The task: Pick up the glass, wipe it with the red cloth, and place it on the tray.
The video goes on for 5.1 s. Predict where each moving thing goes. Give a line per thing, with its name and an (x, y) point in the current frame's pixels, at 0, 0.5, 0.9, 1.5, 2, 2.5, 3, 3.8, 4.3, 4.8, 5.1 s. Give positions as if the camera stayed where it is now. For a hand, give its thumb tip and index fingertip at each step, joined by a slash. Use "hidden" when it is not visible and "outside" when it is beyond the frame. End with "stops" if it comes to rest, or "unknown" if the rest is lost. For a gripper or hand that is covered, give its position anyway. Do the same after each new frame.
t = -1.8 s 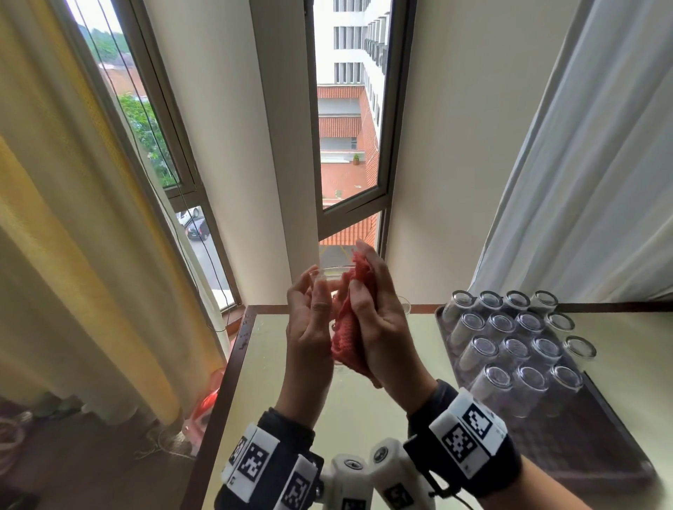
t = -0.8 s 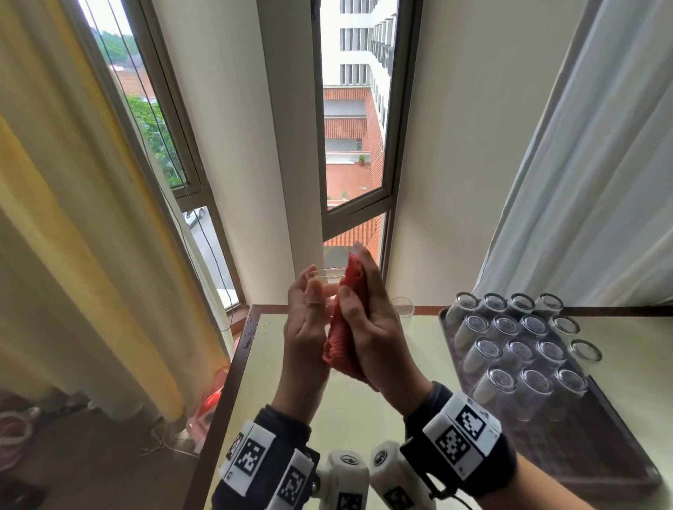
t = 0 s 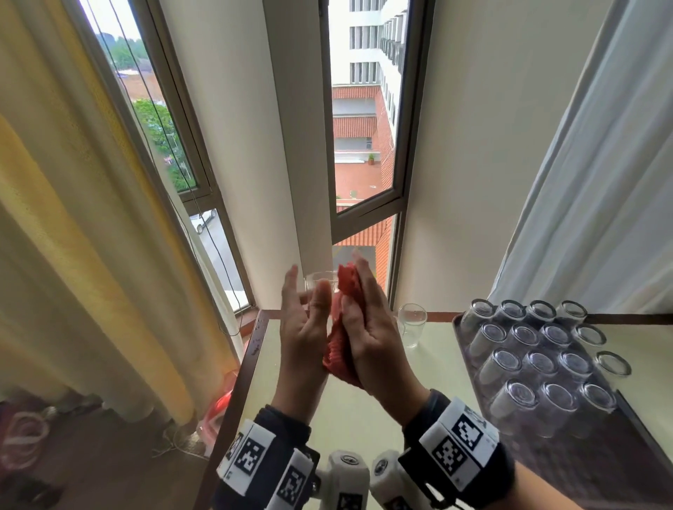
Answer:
clear drinking glass: (327, 313) (346, 331) (365, 331) (360, 336) (355, 334) (341, 347) (345, 338) (359, 331) (366, 366) (355, 374) (352, 374)
red cloth: (344, 326) (373, 347) (398, 355) (393, 340) (385, 333) (373, 341) (387, 355) (394, 377) (409, 331) (377, 342) (378, 343)
left hand: (329, 277)/(308, 260) (362, 299)/(328, 271) (368, 328)/(356, 286) (360, 308)/(356, 312) (353, 297)/(345, 307) (337, 310)/(336, 319) (372, 364)/(335, 292) (390, 357)/(356, 295) (403, 396)/(374, 339) (390, 394)/(367, 334) (390, 385)/(362, 333)
right hand: (344, 298)/(355, 252) (376, 303)/(365, 282) (399, 300)/(379, 306) (396, 294)/(385, 292) (379, 295)/(372, 296) (362, 315)/(357, 312) (388, 302)/(372, 306) (392, 332)/(376, 330) (406, 304)/(396, 293) (358, 344)/(357, 285) (361, 338)/(357, 293)

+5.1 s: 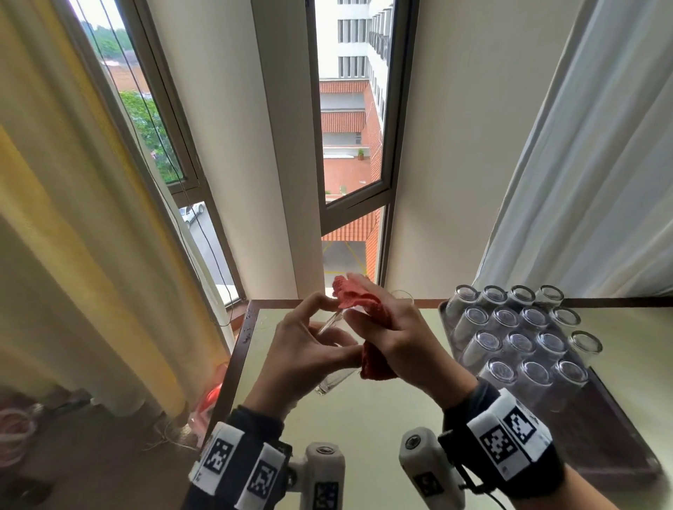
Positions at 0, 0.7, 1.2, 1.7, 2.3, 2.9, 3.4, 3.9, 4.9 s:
clear drinking glass: (340, 348) (337, 340) (340, 341) (333, 346) (309, 379) (334, 387) (426, 410) hidden hidden
red cloth: (365, 321) (364, 317) (371, 323) (363, 327) (402, 425) (407, 448) stops
left hand: (375, 356)/(349, 311) (364, 340)/(338, 304) (366, 344)/(345, 306) (364, 346)/(335, 315) (328, 373)/(310, 351) (355, 393)/(336, 361) (429, 442)/(400, 389) unknown
right hand: (348, 313)/(344, 273) (344, 301)/(340, 275) (345, 304)/(333, 289) (363, 317)/(347, 291) (408, 422)/(396, 407) (380, 417)/(389, 402) (440, 401)/(414, 397) unknown

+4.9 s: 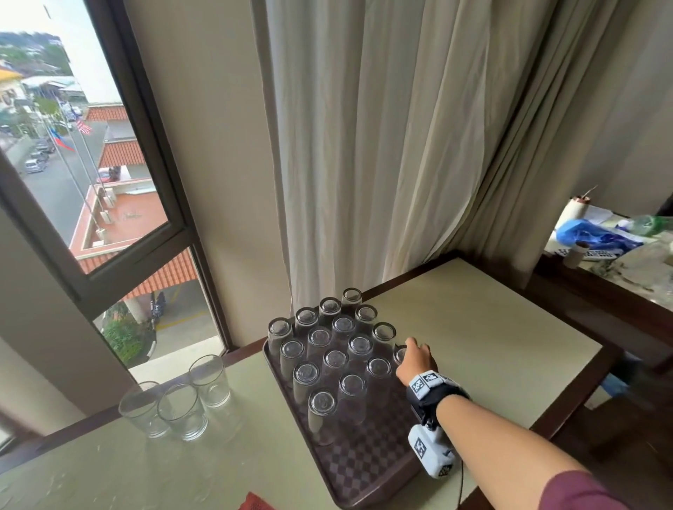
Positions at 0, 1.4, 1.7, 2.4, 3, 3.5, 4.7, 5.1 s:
clear drinking glass: (145, 410) (145, 410) (145, 410) (145, 410) (144, 409) (61, 500) outside (30, 509)
red cloth: (254, 503) hidden hidden (264, 491) (237, 425) (154, 466) outside (67, 481)

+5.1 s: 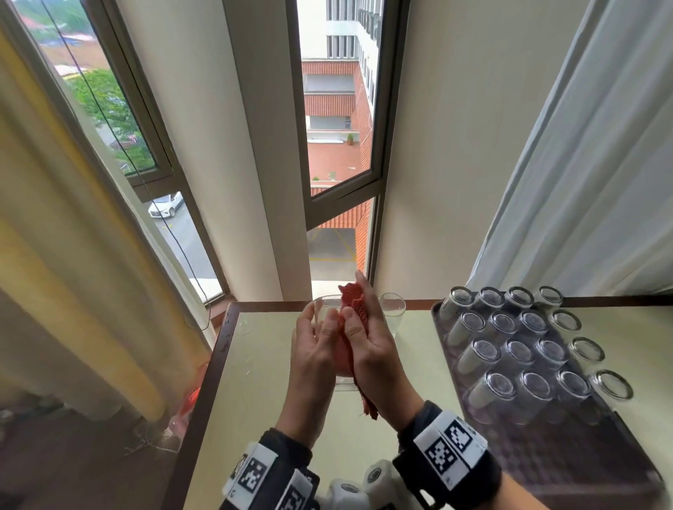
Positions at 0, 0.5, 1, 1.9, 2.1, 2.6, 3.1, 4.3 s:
clear drinking glass: (336, 342) (343, 346) (351, 356) (350, 379) (353, 384) (353, 388) (355, 398) (347, 392)
red cloth: (351, 336) (358, 339) (364, 345) (364, 370) (366, 368) (364, 370) (369, 380) (361, 390)
left hand: (335, 306)/(329, 295) (348, 316)/(331, 290) (370, 324)/(338, 298) (339, 348)/(326, 307) (348, 342)/(334, 312) (344, 346)/(336, 319) (368, 357)/(338, 325) (343, 358)/(328, 317)
right hand: (343, 311)/(352, 270) (356, 296)/(359, 267) (359, 302)/(361, 272) (367, 326)/(373, 286) (372, 325)/(376, 286) (374, 329)/(376, 291) (376, 335)/(374, 298) (364, 349)/(367, 308)

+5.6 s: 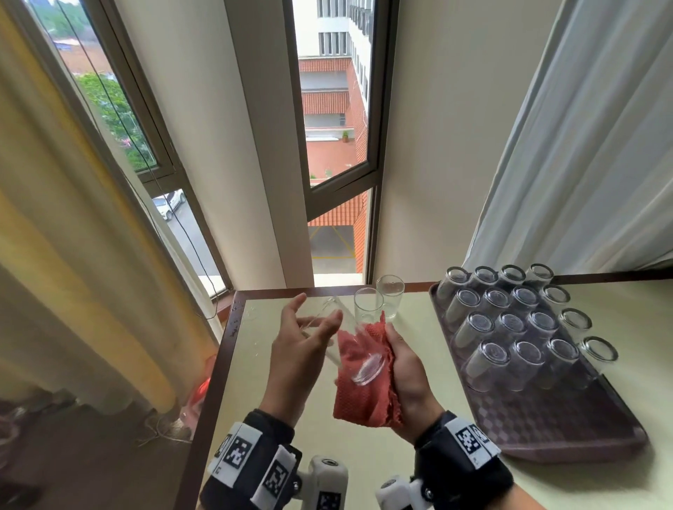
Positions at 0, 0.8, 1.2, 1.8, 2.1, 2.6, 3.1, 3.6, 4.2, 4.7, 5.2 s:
clear drinking glass: (343, 342) (343, 338) (341, 329) (329, 335) (333, 326) (338, 333) (336, 368) (323, 377) (328, 364) (333, 357) (300, 377)
red cloth: (366, 375) (375, 337) (376, 335) (366, 327) (367, 348) (368, 369) (379, 346) (348, 347) (360, 334) (368, 329) (388, 367)
left hand: (347, 306)/(309, 289) (338, 309)/(336, 313) (351, 297)/(337, 302) (326, 301)/(324, 308) (347, 351)/(309, 295) (373, 351)/(324, 297) (361, 385)/(325, 334) (359, 386)/(336, 336) (365, 371)/(338, 320) (366, 361)/(333, 317) (323, 376)/(299, 344)
right hand: (386, 322)/(355, 330) (373, 291)/(364, 302) (376, 286)/(364, 296) (351, 302)/(347, 303) (368, 301)/(355, 302) (370, 325)/(357, 322) (382, 320)/(371, 309) (331, 340)/(318, 315) (342, 331)/(334, 322) (346, 328)/(341, 321) (375, 343)/(369, 350)

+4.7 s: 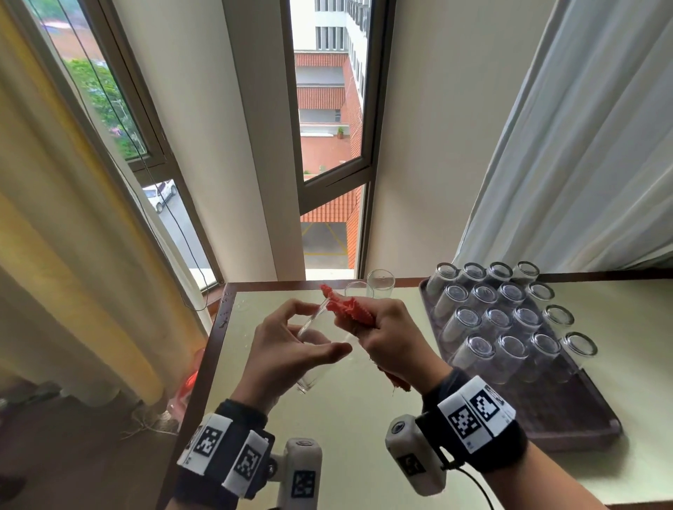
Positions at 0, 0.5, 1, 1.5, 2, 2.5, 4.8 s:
clear drinking glass: (322, 345) (289, 366) (285, 372) (348, 372) (403, 385) hidden (486, 396)
red cloth: (357, 319) (376, 358) (370, 422) (372, 435) (372, 435) (372, 435) hidden
left hand: (354, 349)/(323, 307) (312, 364)/(289, 333) (304, 361)/(286, 333) (360, 378)/(336, 343) (396, 422)/(371, 372) unknown
right hand: (336, 317)/(331, 311) (364, 334)/(359, 342) (330, 466)/(342, 401) (365, 358)/(345, 378) (410, 391)/(412, 369) unknown

